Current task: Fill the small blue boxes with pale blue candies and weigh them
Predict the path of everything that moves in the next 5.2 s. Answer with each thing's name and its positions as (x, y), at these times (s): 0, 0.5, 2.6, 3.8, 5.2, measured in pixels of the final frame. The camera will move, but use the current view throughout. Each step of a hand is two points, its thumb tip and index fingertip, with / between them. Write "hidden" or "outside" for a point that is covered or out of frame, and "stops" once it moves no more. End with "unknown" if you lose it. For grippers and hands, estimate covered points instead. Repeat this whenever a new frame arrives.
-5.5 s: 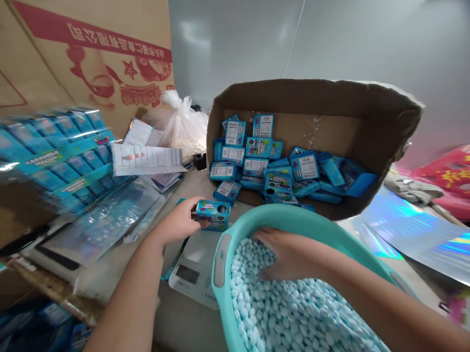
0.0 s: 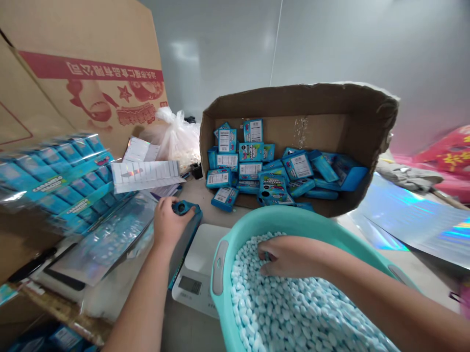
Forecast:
small blue candy box: (186, 212) (189, 216) (191, 201) stops
small blue candy box: (275, 198) (275, 198) (271, 186) (278, 222) (265, 223)
left hand: (193, 207)/(181, 203) (198, 218)/(194, 209) (197, 226)/(198, 225) (294, 238)/(278, 220) (271, 238)/(263, 219)
right hand: (265, 272)/(265, 265) (266, 273)/(264, 265) (256, 202)/(267, 175) outside/(277, 328) (259, 246)/(244, 268)

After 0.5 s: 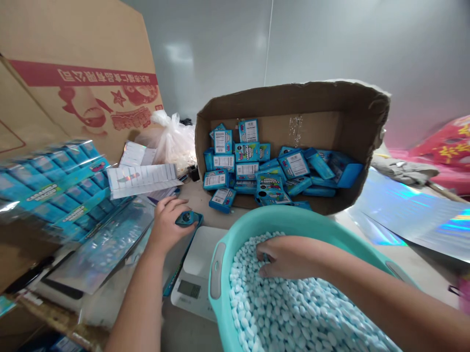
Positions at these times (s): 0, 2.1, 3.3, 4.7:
small blue candy box: (187, 219) (188, 204) stops
small blue candy box: (272, 198) (268, 186) (274, 223) (262, 224)
left hand: (195, 221)/(191, 212) (194, 228)/(196, 228) (289, 239)/(274, 220) (268, 239)/(259, 220)
right hand: (264, 275)/(263, 266) (253, 203)/(264, 175) outside/(275, 330) (256, 247)/(243, 270)

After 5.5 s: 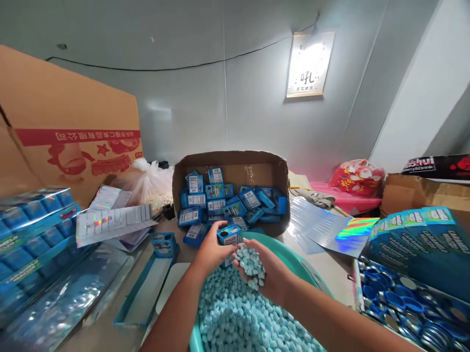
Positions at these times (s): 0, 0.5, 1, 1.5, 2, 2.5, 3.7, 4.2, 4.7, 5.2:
small blue candy box: (230, 237) (231, 260) (231, 264) (227, 265) (227, 263) (227, 262) (227, 265) (228, 263) (232, 261) (227, 258)
handful of pale blue candies: (250, 266) (237, 231) (231, 241) (232, 244) (230, 241) (231, 250) hidden hidden hidden hidden
left hand: (237, 251)/(229, 227) (235, 277)/(241, 267) (239, 275)/(239, 258) (238, 276)/(239, 265) (238, 273)/(241, 260) (238, 272)/(242, 260) (237, 262)/(239, 247) (240, 266)/(240, 249) (238, 266)/(235, 246) (230, 250)/(227, 242)
right hand: (243, 240)/(240, 247) (233, 215)/(230, 219) (227, 223)/(224, 229) (226, 230)/(225, 234) (226, 225)/(225, 233) (227, 228)/(230, 243) (229, 247)/(232, 256) (232, 247)/(238, 257) (236, 234)/(237, 244) (265, 299)/(258, 276)

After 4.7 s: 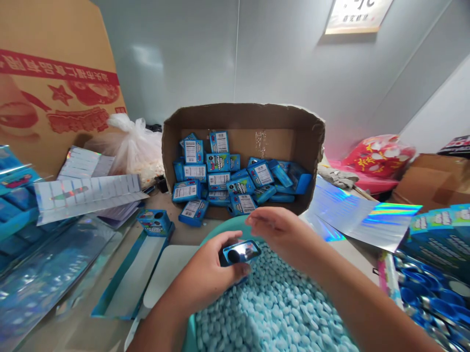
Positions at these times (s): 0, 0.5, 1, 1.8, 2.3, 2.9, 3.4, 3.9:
small blue candy box: (239, 254) (233, 249) (223, 237) (228, 234) (235, 240) (230, 240) (245, 266) (241, 262)
handful of pale blue candies: hidden hidden hidden hidden hidden (256, 282) (260, 230) (247, 234)
left hand: (249, 263)/(244, 234) (238, 240)/(233, 226) (226, 228)/(222, 216) (235, 238)/(233, 218) (241, 251)/(238, 220) (234, 238)/(231, 223) (256, 282)/(264, 246) (253, 275)/(258, 245)
right hand: (249, 221)/(250, 235) (282, 302)/(270, 268) (252, 349)/(217, 345) (238, 273)/(227, 275) unknown

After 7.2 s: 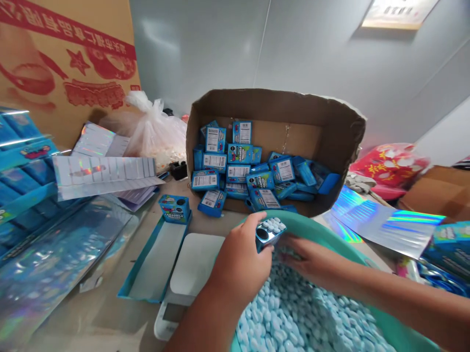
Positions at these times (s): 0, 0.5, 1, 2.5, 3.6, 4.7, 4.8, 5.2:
small blue candy box: (269, 234) (268, 233) (263, 228) (265, 224) (265, 229) (263, 240) stops
handful of pale blue candies: (273, 226) (272, 224) (270, 217) (273, 212) (273, 216) (266, 231) stops
left hand: (268, 246)/(268, 213) (267, 244)/(266, 213) (265, 236)/(262, 209) (269, 232)/(255, 192) (270, 236)/(262, 209) (269, 246)/(270, 217) stops
right hand: (279, 266)/(276, 271) (264, 267)/(254, 260) unknown

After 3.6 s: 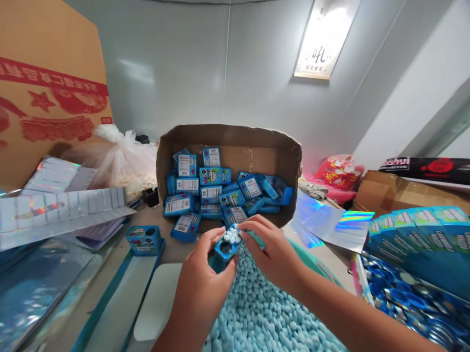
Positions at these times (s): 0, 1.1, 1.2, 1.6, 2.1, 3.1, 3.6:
small blue candy box: (226, 249) (227, 261) stops
handful of pale blue candies: (232, 236) (229, 251) stops
left hand: (230, 256)/(224, 230) (233, 265)/(233, 237) (232, 265)/(231, 236) (232, 268)/(231, 238) (232, 269)/(233, 240) (233, 271)/(237, 242) (235, 272)/(237, 242)
right hand: (241, 233)/(234, 234) (236, 240)/(232, 250) (236, 240)/(231, 249) (236, 233)/(232, 242) stops

